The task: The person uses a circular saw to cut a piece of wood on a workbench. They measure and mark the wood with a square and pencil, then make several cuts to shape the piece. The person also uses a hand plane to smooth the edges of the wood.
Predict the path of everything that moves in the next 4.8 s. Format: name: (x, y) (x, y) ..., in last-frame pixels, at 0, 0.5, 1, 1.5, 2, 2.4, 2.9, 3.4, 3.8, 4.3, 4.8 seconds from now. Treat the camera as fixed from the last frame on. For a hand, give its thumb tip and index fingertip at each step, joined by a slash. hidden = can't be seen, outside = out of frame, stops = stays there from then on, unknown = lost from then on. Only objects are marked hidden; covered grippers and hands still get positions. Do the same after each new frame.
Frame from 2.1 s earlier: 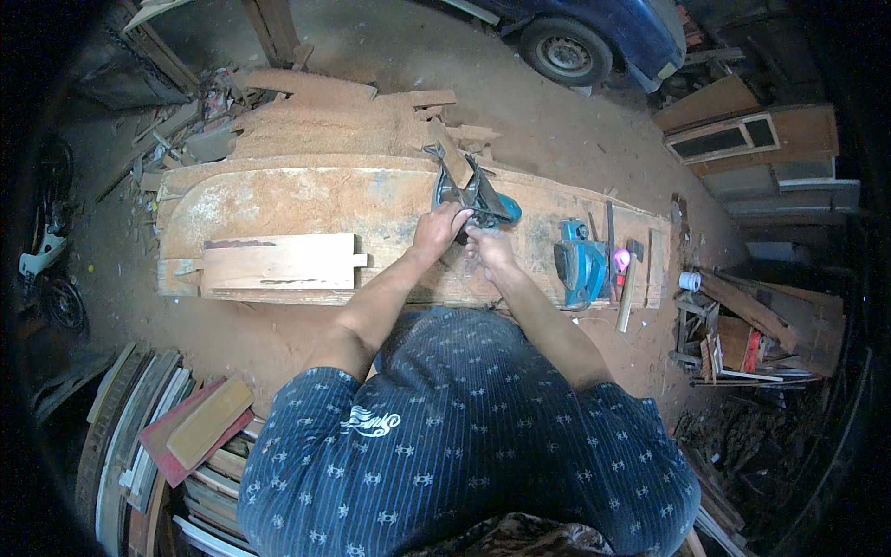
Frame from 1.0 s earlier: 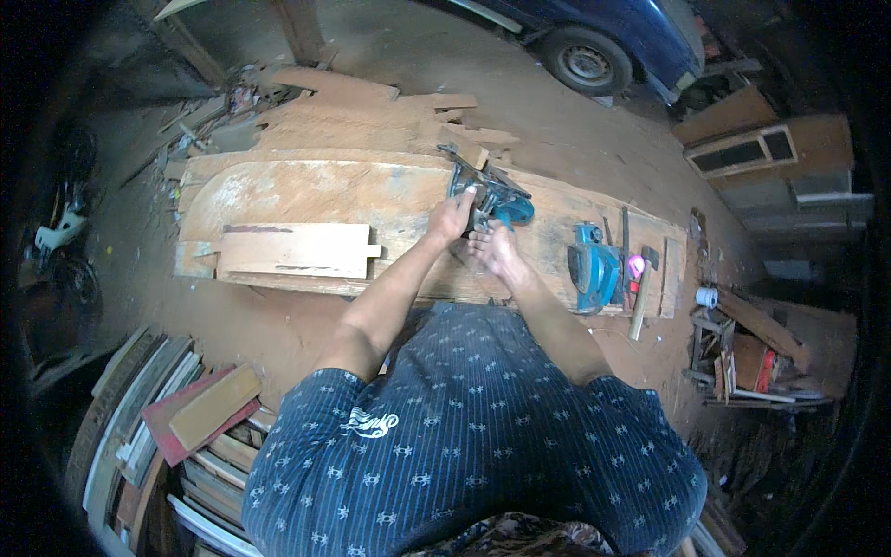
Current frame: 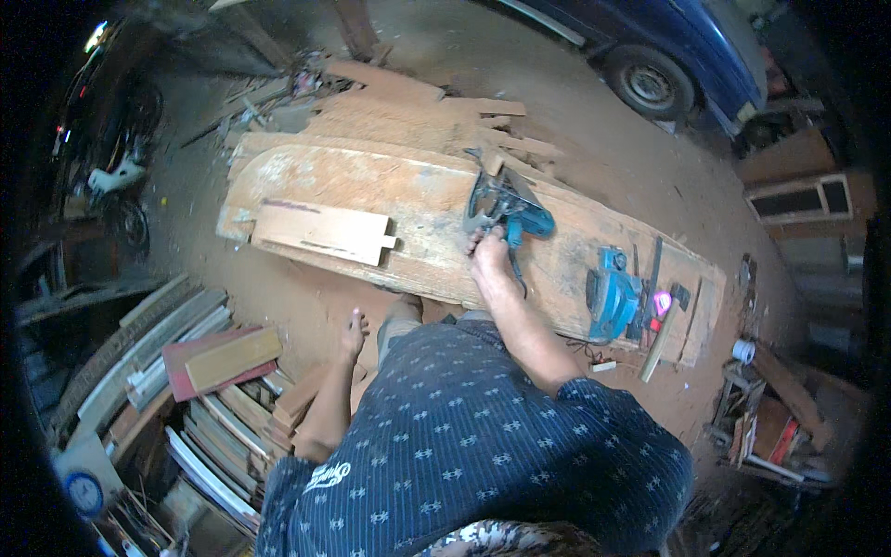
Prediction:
flat blue-gray plank: (384, 79) (384, 79) (384, 79) (370, 81) (338, 95) (396, 181) (406, 190) (433, 256) (427, 252) (393, 255) (393, 255)
left hand: (356, 310)/(364, 319) (354, 324)/(358, 333) (340, 201)/(333, 196) (347, 212)/(341, 209) (344, 205)/(339, 207) (370, 227)/(361, 206) (385, 245)/(376, 205) (378, 258)/(372, 221) (385, 253)/(373, 221) (366, 270)/(354, 232) (339, 256)/(349, 209)
right hand: (497, 224)/(479, 231) (493, 231)/(485, 234) (396, 154)/(392, 167) (411, 98)/(427, 85) (378, 123)/(391, 120) (427, 223)/(450, 218) (430, 256)/(447, 221) (469, 296)/(458, 263) (461, 279)/(452, 254) (476, 265)/(480, 266) (508, 233)/(507, 220)

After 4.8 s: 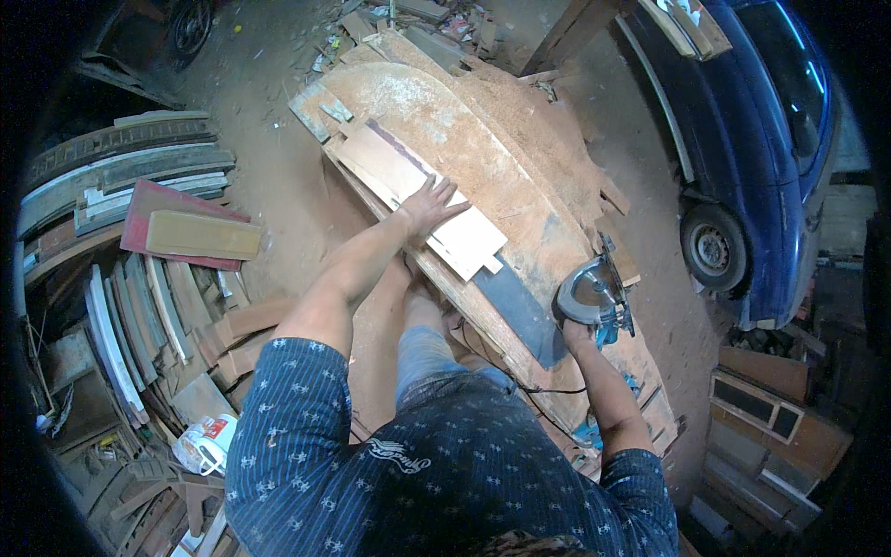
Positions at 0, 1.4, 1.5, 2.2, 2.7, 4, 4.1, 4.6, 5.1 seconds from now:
teal circular saw: (596, 297) (571, 317) (563, 315) (515, 295) (499, 275) (492, 237) (487, 237) (467, 218) (438, 187)
pale wooden board with tenons: (420, 199) (428, 195) (425, 197) (414, 194) (407, 183) (409, 168) (402, 161) (434, 211) (460, 242)
left hand: (424, 236)/(470, 200) (493, 277)/(488, 278) (500, 278)/(493, 280) (477, 258)/(443, 224) (464, 247)/(426, 213) (406, 205)/(371, 175) (390, 200)/(363, 173) (362, 170)/(345, 153) (364, 180)/(339, 154)
right hand: (569, 313)/(574, 302) (576, 348)/(581, 332) (561, 347)/(568, 329) (517, 318)/(521, 298) (499, 305)/(505, 283) (443, 262)/(445, 252) (436, 256)/(437, 246) (415, 233)/(415, 222) (393, 218)/(396, 209)

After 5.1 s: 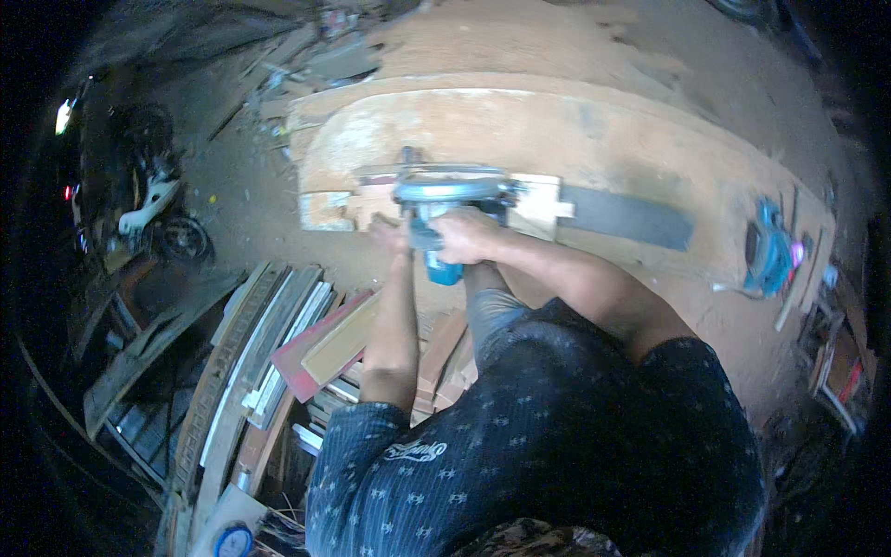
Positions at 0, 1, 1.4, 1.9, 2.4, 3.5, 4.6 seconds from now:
teal circular saw: (450, 209) (393, 208) (382, 205) (368, 206) (343, 202) (686, 131) (682, 167)
pale wooden board with tenons: (522, 203) (456, 201) stops
left hand: (410, 215)/(375, 215) (374, 206)/(370, 207) (361, 205)/(362, 205) (355, 202)/(342, 205) (333, 200)/(320, 204) (504, 264)/(492, 260) (661, 163)/(666, 194)
right hand: (447, 254)/(443, 241) (387, 251)/(389, 232) (374, 248)/(376, 231) (360, 246)/(361, 230) (332, 235)/(332, 221) (662, 178)/(658, 176) (673, 199)/(661, 211)

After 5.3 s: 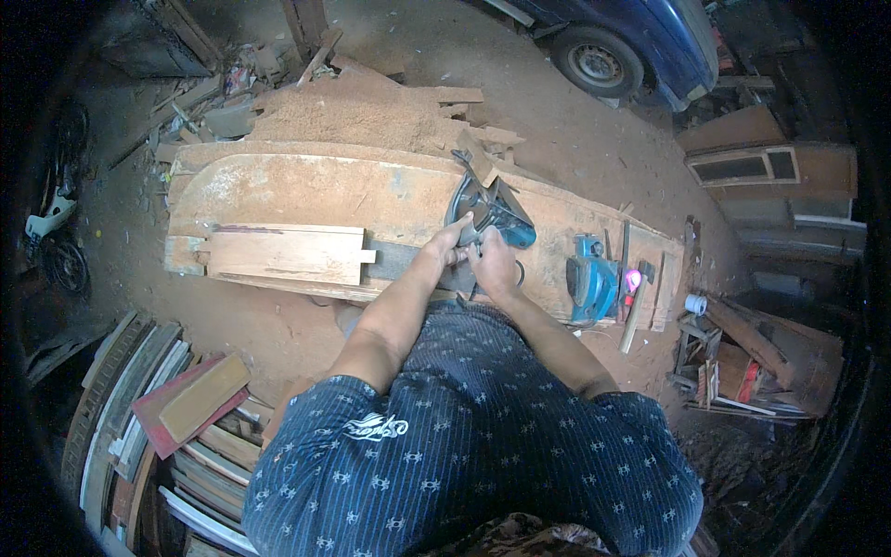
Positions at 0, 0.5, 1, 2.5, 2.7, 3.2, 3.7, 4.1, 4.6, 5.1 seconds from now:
teal circular saw: (490, 213) (492, 215) (493, 211) (483, 218) (483, 218) (483, 218) (483, 218) (483, 218) (482, 211) (444, 241)
pale wooden board with tenons: (288, 253) (288, 253) (288, 253) (288, 253) (288, 253) (252, 262) (209, 267) (183, 256) (270, 251) (265, 248)
left hand: (469, 214)/(477, 227) (489, 189)/(496, 203) (485, 206)/(481, 220) (307, 315)/(299, 320) (308, 300)/(310, 302) (259, 510)/(279, 487) (189, 466)/(220, 450) (189, 339)/(225, 317) (310, 292)/(293, 250) (341, 264)/(336, 258)
right hand: (470, 244)/(483, 241) (467, 245)/(479, 248) (483, 235)/(482, 252) (470, 242)/(447, 247) (366, 287)/(386, 243) (319, 282)/(303, 236) (309, 276)/(293, 235) (375, 261)/(387, 235) (465, 246)/(467, 231) (472, 252)/(471, 239)

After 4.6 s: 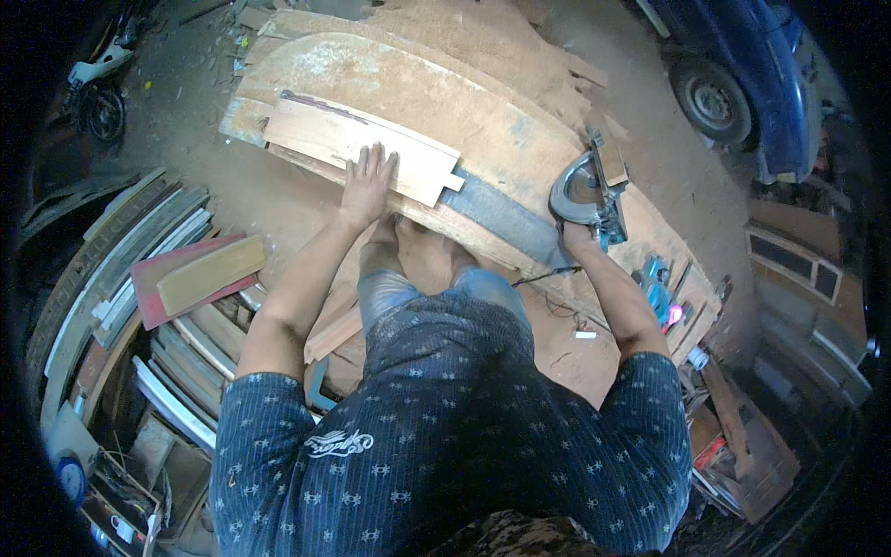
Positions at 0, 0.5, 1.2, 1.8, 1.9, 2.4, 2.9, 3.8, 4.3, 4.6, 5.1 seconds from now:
teal circular saw: (590, 198) (574, 220) (491, 207) (458, 191) (455, 188) (440, 182) (434, 181) (406, 168) (396, 167) (390, 165) (413, 175)
pale wooden board with tenons: (362, 146) (363, 142) (356, 139) (335, 137) (333, 136) (335, 137) (341, 138) (481, 211) stops
left hand: (390, 204)/(390, 155) (447, 191)/(439, 181) (451, 186)/(424, 164) (421, 172)/(382, 149) (416, 170)/(377, 148) (392, 167)/(350, 142) (381, 162)/(337, 143) (339, 149)/(314, 137) (328, 144)/(309, 132) (318, 143)/(298, 131) (331, 149)/(315, 134)
right hand: (560, 222)/(567, 209) (599, 243)/(597, 229) (511, 241)/(511, 219) (473, 225)/(475, 199) (467, 223)/(468, 198) (446, 221)/(446, 197) (433, 221)/(432, 197) (392, 213)/(390, 190) (375, 207)/(376, 185) (370, 206)/(371, 184) (395, 220)/(395, 189)

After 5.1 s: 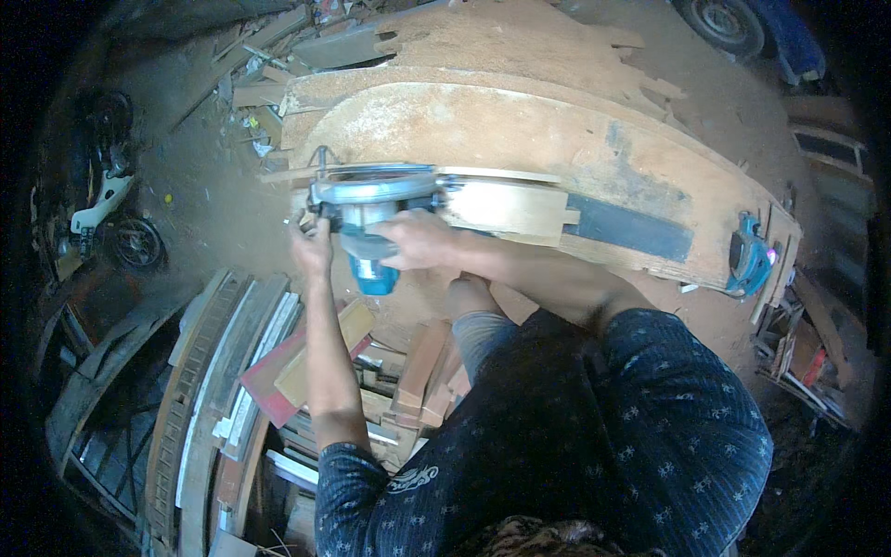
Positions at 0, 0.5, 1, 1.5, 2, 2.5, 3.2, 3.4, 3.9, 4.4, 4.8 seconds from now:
teal circular saw: (373, 212) (676, 177) (682, 189) (682, 186) (676, 186) (672, 184) (672, 191) (665, 198) (669, 206) (642, 185) (590, 173)
pale wooden board with tenons: (487, 209) (487, 209) (487, 209) (487, 209) (487, 209) (487, 209) (487, 209) (487, 209) (472, 204) (388, 204) (350, 242)
narrow pale wood strip: (498, 174) (498, 174) (446, 156) (454, 142) (482, 208) (431, 99) outside outside outside stops
left hand: (319, 219)/(302, 212) (447, 225)/(429, 224) (496, 135)/(455, 151) (499, 127)/(451, 158) (476, 220)/(499, 211) (468, 117)/(465, 103) outside unknown
right hand: (386, 262)/(375, 232) (696, 184)/(683, 162) (663, 222)/(660, 219) (653, 224)/(657, 215) (647, 226)/(651, 211) (642, 221)/(644, 208) (644, 222)/(639, 212) (631, 224)/(627, 219) (635, 234)/(631, 230) (591, 234)/(596, 228) (756, 210)/(751, 210)

